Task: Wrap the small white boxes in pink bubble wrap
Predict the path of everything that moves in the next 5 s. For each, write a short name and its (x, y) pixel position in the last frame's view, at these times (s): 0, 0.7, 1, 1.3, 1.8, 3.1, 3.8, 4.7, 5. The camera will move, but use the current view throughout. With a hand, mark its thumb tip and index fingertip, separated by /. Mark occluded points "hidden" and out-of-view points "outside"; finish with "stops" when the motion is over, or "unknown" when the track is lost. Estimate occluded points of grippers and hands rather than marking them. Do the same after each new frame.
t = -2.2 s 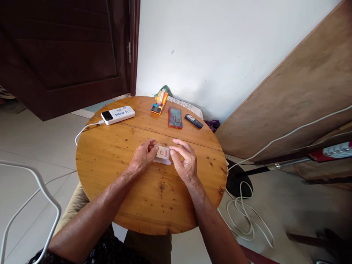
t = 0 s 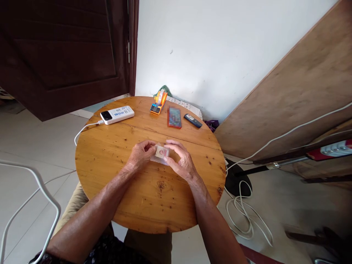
small white box: (162, 152) (162, 153) (161, 153) (162, 153) (162, 152) (161, 153) (161, 153) (161, 170) (161, 170)
pink bubble wrap sheet: (161, 155) (161, 155) (161, 156) (162, 155) (161, 155) (162, 155) (162, 154) (166, 143) (166, 141)
left hand: (157, 148)/(157, 147) (154, 150)/(157, 151) (155, 151)/(157, 152) (156, 150)/(157, 151) (155, 149)/(156, 151) (163, 153)/(159, 143) (164, 158)/(159, 143) (163, 146)/(157, 136) (168, 159)/(160, 136)
right hand: (165, 157)/(163, 148) (167, 154)/(164, 152) (166, 151)/(163, 153) (169, 150)/(165, 152) (166, 156)/(164, 150) (167, 144)/(164, 145) (168, 144)/(164, 146) (184, 111)/(183, 115) (175, 147)/(181, 137)

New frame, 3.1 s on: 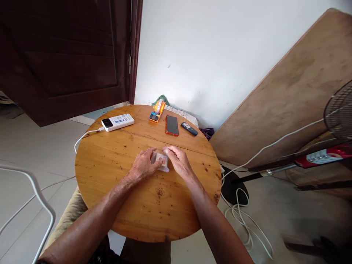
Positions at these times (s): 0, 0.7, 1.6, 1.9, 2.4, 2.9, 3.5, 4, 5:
small white box: (161, 160) (160, 160) (162, 175) (162, 175) (162, 175) (162, 175) (162, 175) (162, 175) (194, 160)
pink bubble wrap sheet: (161, 161) (161, 161) (165, 150) (165, 148) (161, 158) (164, 159) (162, 161) (163, 161) (162, 164)
left hand: (162, 160)/(157, 150) (162, 165)/(157, 150) (162, 153)/(155, 143) (166, 165)/(159, 143) (151, 158)/(150, 143) (153, 161)/(150, 144) (145, 148)/(142, 139) (145, 156)/(148, 147) (162, 181)/(161, 169)
right hand: (166, 151)/(163, 152) (167, 151)/(163, 153) (182, 120)/(180, 124) (174, 154)/(178, 144) (173, 158)/(173, 150) (181, 158)/(180, 151) (184, 158)/(183, 151) (178, 162)/(172, 154) (193, 161)/(198, 153)

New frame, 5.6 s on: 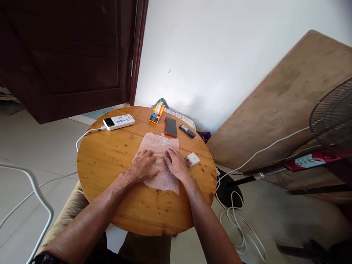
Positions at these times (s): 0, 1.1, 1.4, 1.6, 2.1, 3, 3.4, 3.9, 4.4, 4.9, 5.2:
small white box: (192, 160) (192, 160) (192, 160) (192, 160) (192, 160) (192, 160) (192, 160) (192, 157) (190, 159) (165, 161) (160, 160)
left hand: (156, 170)/(156, 162) (153, 164)/(153, 155) (154, 167)/(151, 154) (155, 167)/(151, 154) (153, 173)/(151, 153) (160, 189)/(163, 167) (160, 189)/(165, 165) (159, 189)/(162, 168) (159, 188)/(162, 168) (146, 157)/(151, 153) (144, 158)/(149, 155)
right hand: (165, 157)/(163, 150) (172, 155)/(168, 151) (172, 155)/(168, 151) (170, 156)/(168, 152) (174, 157)/(169, 153) (168, 156)/(166, 151) (167, 159)/(165, 153) (186, 152)/(184, 148) (188, 158)/(192, 149) (165, 159)/(163, 151) (161, 158)/(159, 153)

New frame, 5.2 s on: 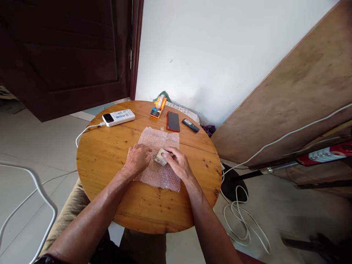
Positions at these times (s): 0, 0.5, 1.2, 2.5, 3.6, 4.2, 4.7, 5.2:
pink bubble wrap sheet: (158, 158) (157, 158) (157, 158) (158, 154) (159, 145) (163, 149) (161, 149) (160, 149)
left hand: (146, 155)/(151, 152) (146, 153)/(151, 144) (147, 153)/(152, 148) (147, 147)/(150, 144) (146, 147)/(144, 135) (148, 145)/(148, 133) (160, 154)/(163, 155) (161, 155)/(163, 156)
right hand: (163, 155)/(161, 150) (161, 158)/(162, 145) (162, 159)/(161, 146) (163, 178)/(160, 185) (166, 147)/(165, 149) (166, 150)/(165, 152) stops

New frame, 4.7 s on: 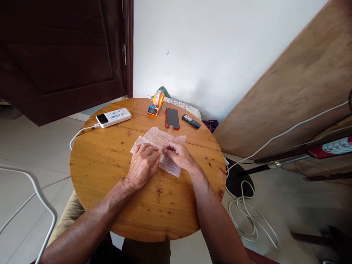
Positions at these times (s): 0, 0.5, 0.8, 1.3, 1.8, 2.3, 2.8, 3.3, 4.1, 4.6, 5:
small white box: (161, 157) (162, 158) (163, 157) (164, 157) (164, 157) (162, 157) (159, 157) (157, 156) (156, 157) (154, 158) (152, 158)
left hand: (158, 155)/(161, 155) (159, 156)/(161, 156) (160, 156)/(161, 157) (160, 157)/(163, 157) (161, 158)/(162, 157) (160, 157)/(163, 156) (157, 158)/(162, 156) (139, 150)/(138, 142) (135, 154)/(133, 152) (140, 154)/(140, 151) (151, 153)/(148, 152)
right hand: (164, 151)/(163, 153) (163, 151)/(162, 153) (166, 151)/(164, 150) (164, 153)/(162, 153) (167, 153)/(166, 153) (168, 151)/(162, 151) (164, 154)/(161, 154) (157, 157)/(152, 153) (158, 157)/(151, 150) (158, 158)/(148, 154) (157, 159)/(148, 153)

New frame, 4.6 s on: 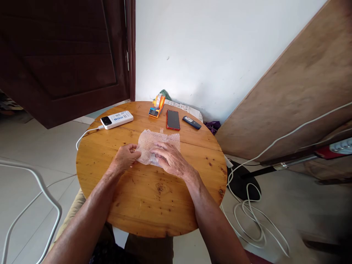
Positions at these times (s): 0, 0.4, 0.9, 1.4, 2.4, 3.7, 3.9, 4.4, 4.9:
small white box: (155, 158) (153, 158) hidden hidden hidden (164, 158) (165, 159) (165, 159) (162, 157)
pink bubble wrap sheet: (157, 148) (161, 145) (165, 145) (164, 150) (166, 151) (164, 150) (165, 150) (164, 149) (159, 146)
left hand: (141, 153)/(142, 151) (151, 152)/(149, 151) (155, 154)/(157, 151) (152, 154)/(160, 157) (158, 156)/(162, 154) (161, 158)/(163, 156) (161, 158)/(164, 157) (161, 158)/(164, 157) (159, 158)/(163, 148)
right hand: (158, 157)/(149, 153) (158, 159)/(149, 153) (157, 158)/(153, 140) (164, 155)/(159, 139) (168, 146)/(161, 146) (171, 156)/(174, 150) (172, 158)/(178, 151) (171, 156)/(174, 144) (164, 152)/(163, 144)

